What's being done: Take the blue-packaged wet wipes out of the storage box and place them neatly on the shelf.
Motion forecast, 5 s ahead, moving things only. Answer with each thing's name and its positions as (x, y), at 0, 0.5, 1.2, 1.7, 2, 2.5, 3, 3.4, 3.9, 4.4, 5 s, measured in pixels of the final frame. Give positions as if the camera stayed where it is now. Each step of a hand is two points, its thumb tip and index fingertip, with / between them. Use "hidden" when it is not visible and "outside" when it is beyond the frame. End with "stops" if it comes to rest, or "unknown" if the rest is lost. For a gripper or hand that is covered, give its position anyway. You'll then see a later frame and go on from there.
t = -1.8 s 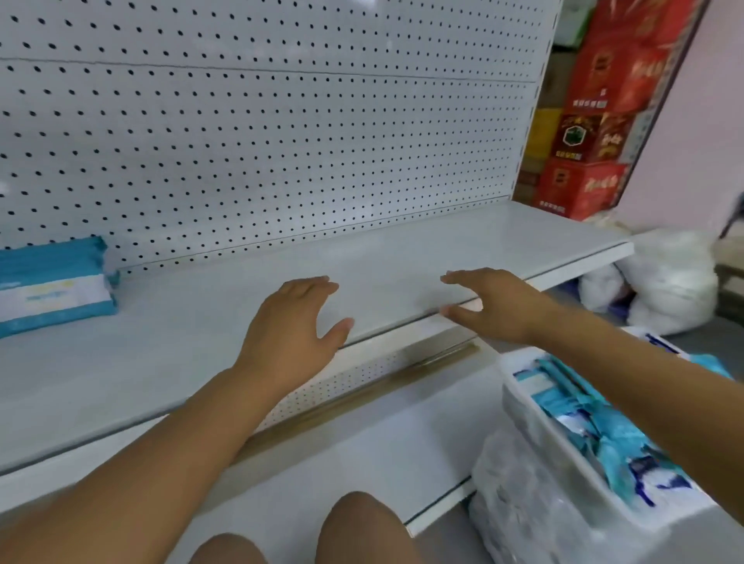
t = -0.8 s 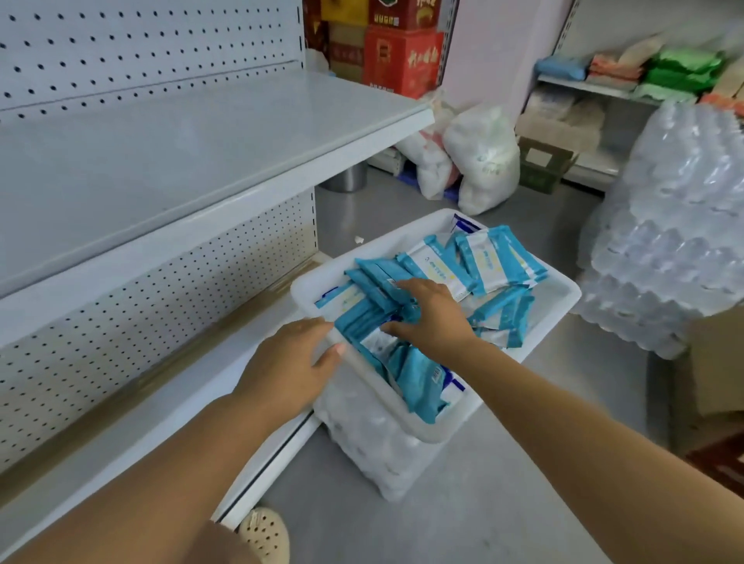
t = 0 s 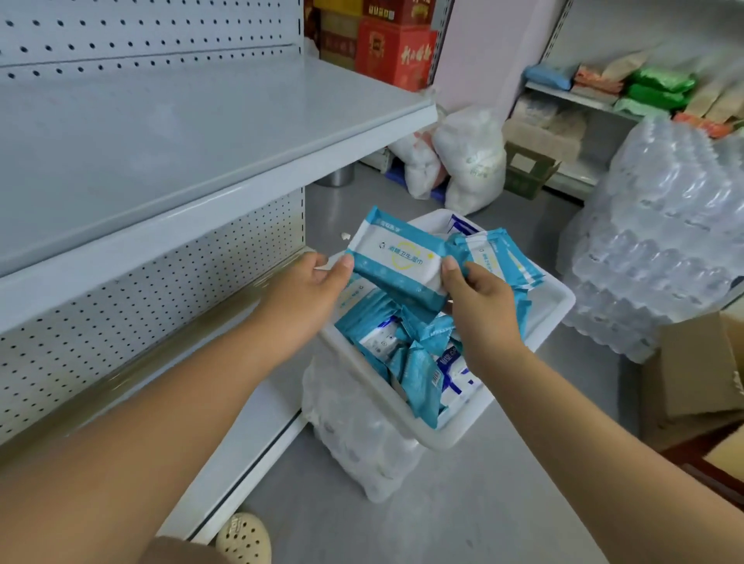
small stack of blue wet wipe packs: (399, 258) (158, 107) hidden hidden hidden hidden hidden hidden hidden hidden hidden
left hand: (354, 249)/(335, 255) (46, 42)/(74, 78) unknown
right hand: (445, 256)/(443, 292) (230, 77)/(217, 113) unknown

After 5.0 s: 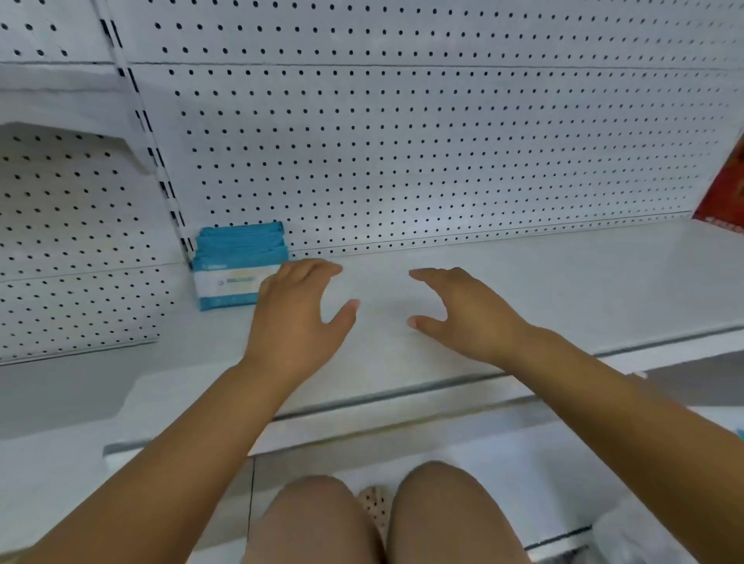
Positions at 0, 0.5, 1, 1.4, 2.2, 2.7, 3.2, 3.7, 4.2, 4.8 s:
blue and white wet wipe pack: hidden hidden outside outside outside outside outside outside (532, 251) (347, 265)
blue and white wet wipe pack: hidden hidden hidden hidden hidden hidden hidden outside (495, 250) (266, 291)
blue and white wet wipe pack: hidden hidden hidden hidden hidden hidden hidden outside (479, 238) (212, 303)
left hand: (353, 302)/(338, 275) (681, 393)/(648, 364) outside outside/(718, 446) (705, 458)/(698, 440) (697, 448)/(697, 442) (694, 428)/(683, 420) outside (519, 238)/(511, 239) (242, 287)/(239, 288)
right hand: (409, 318)/(410, 268) outside outside outside outside outside outside outside (562, 247)/(552, 257) (363, 263)/(366, 257)

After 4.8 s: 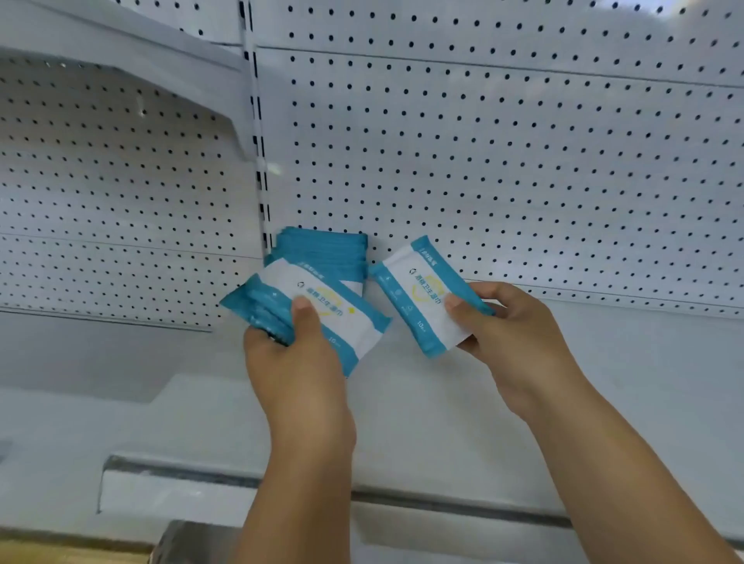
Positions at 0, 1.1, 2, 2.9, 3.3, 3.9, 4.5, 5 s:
blue and white wet wipe pack: (428, 295) (308, 301) hidden hidden hidden hidden hidden hidden
blue and white wet wipe pack: (323, 307) (249, 289) (318, 307) (324, 313) (324, 313) (324, 313) (324, 313) hidden
blue and white wet wipe pack: (258, 307) (171, 294) (193, 323) (266, 313) (332, 293) (300, 289) (303, 333) (307, 311)
left hand: (296, 295)/(293, 296) (221, 282)/(207, 275) (203, 308)/(195, 312) (251, 296)/(271, 287) (277, 285)/(285, 282) (261, 291)/(255, 287) (275, 313)/(267, 282) (253, 332)/(214, 307)
right hand: (450, 297)/(454, 290) (302, 267)/(312, 282) (329, 308)/(347, 286) (292, 358)/(294, 302) (365, 287)/(356, 296) (325, 312)/(347, 305) (322, 338)/(332, 315) (320, 310)/(346, 312)

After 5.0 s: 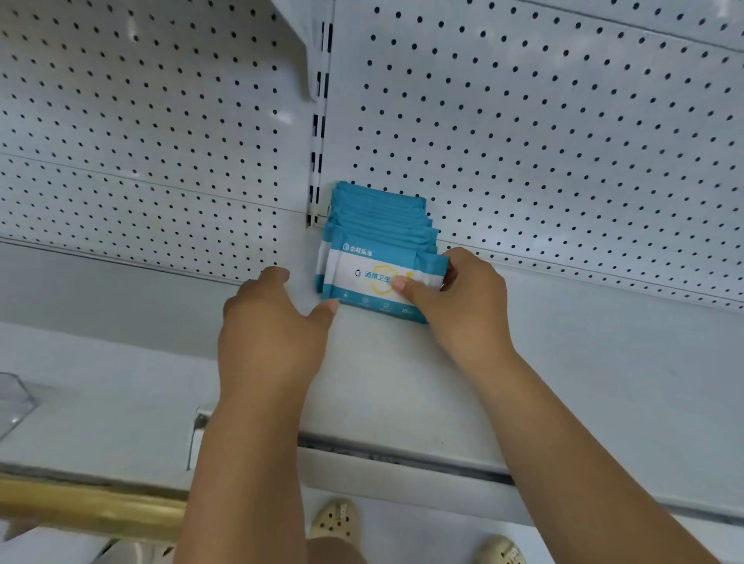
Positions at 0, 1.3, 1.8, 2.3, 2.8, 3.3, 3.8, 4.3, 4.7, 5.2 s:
left hand: (327, 295)/(281, 264) outside outside outside outside outside outside outside outside outside
right hand: (396, 278)/(425, 283) outside outside outside outside outside outside outside outside outside

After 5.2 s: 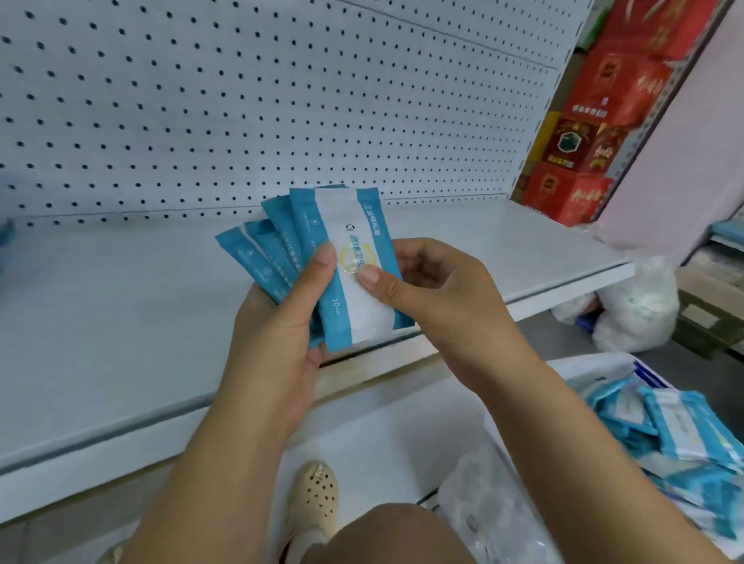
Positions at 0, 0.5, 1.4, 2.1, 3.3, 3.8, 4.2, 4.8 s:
blue and white wet wipe pack: (351, 265) outside outside outside stops
blue and white wet wipe pack: (293, 238) outside outside outside outside outside outside outside
blue and white wet wipe pack: (271, 250) outside outside outside outside outside outside outside
blue and white wet wipe pack: (249, 258) outside hidden outside outside outside outside hidden
left hand: (329, 255)/(331, 237) outside outside outside outside outside outside outside
right hand: (364, 274)/(374, 255) (42, 195)/(90, 173) outside outside outside outside outside/(71, 191) outside

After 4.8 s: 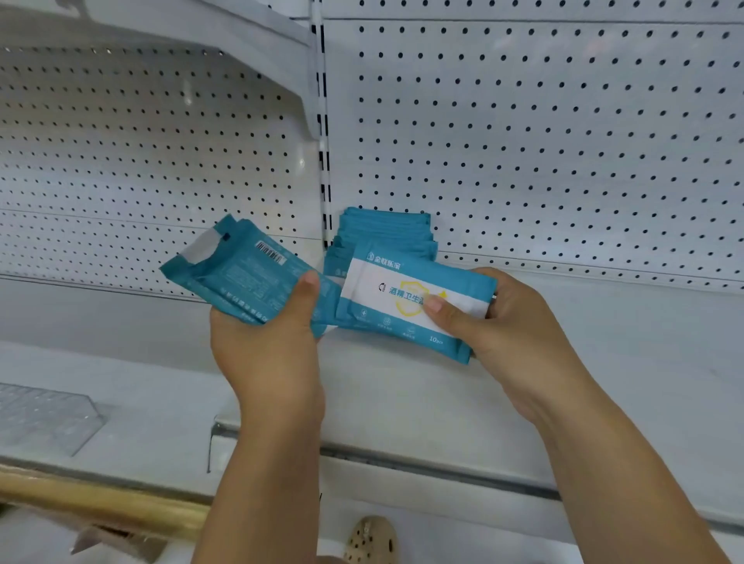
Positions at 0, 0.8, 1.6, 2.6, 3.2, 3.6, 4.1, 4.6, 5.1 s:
blue and white wet wipe pack: (416, 301) (369, 310) (409, 343) (409, 343) hidden hidden hidden hidden hidden
blue and white wet wipe pack: (256, 277) (235, 284) (409, 258) (397, 278) (429, 316) (453, 287) (393, 324) (367, 322) (364, 336)
blue and white wet wipe pack: (195, 258) (165, 273) (334, 265) (322, 236) (360, 247) (361, 250) (263, 257) (256, 274) (301, 258)
left hand: (313, 275)/(269, 267) (284, 270)/(241, 270) (382, 251)/(381, 241) (384, 272)/(370, 238) (419, 292)/(388, 250) (425, 298)/(392, 248) (306, 256)/(278, 249) (276, 264)/(260, 258) (278, 255)/(300, 240)
right hand: (426, 302)/(438, 290) (373, 306)/(412, 291) (440, 270)/(448, 278) (455, 270)/(458, 278) (466, 272)/(446, 276) (496, 256)/(516, 280) (420, 352)/(420, 318) (379, 342)/(421, 339) (394, 268)/(400, 289)

